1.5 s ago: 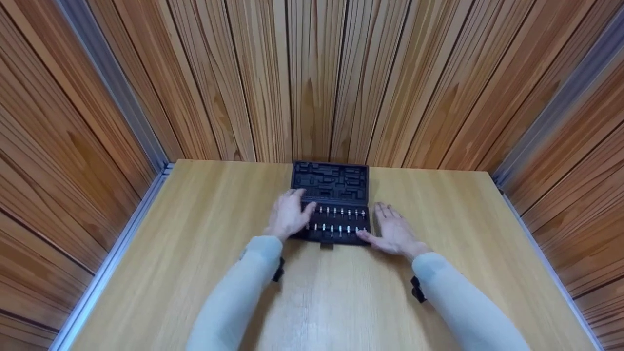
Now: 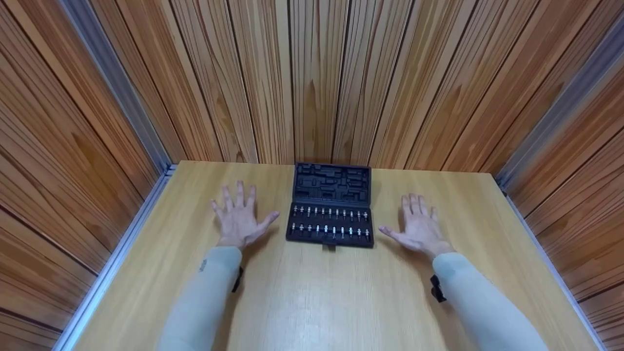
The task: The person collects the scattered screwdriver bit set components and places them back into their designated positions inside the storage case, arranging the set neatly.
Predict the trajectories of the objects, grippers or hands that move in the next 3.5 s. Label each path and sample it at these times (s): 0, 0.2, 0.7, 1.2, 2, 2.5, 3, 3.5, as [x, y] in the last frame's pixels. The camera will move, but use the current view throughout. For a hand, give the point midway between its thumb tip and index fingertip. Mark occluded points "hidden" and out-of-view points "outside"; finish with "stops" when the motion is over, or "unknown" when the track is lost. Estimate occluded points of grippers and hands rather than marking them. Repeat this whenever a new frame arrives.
left hand: [271, 199] [277, 200] [290, 195] [304, 189] [306, 180] stops
right hand: [397, 212] [389, 213] [377, 208] [371, 197] [366, 181] [367, 183] [370, 183] [372, 186]

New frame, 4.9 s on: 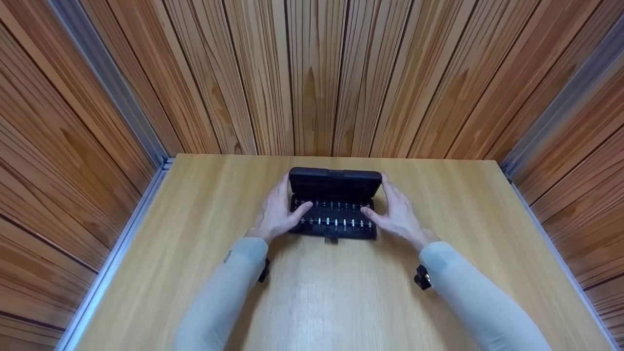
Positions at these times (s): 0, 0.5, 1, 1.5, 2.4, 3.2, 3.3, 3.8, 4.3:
left hand: [304, 188] [303, 191] [303, 200] [306, 210] [309, 216] stops
right hand: [378, 192] [380, 198] [372, 208] [368, 217] [363, 220] [348, 222] stops

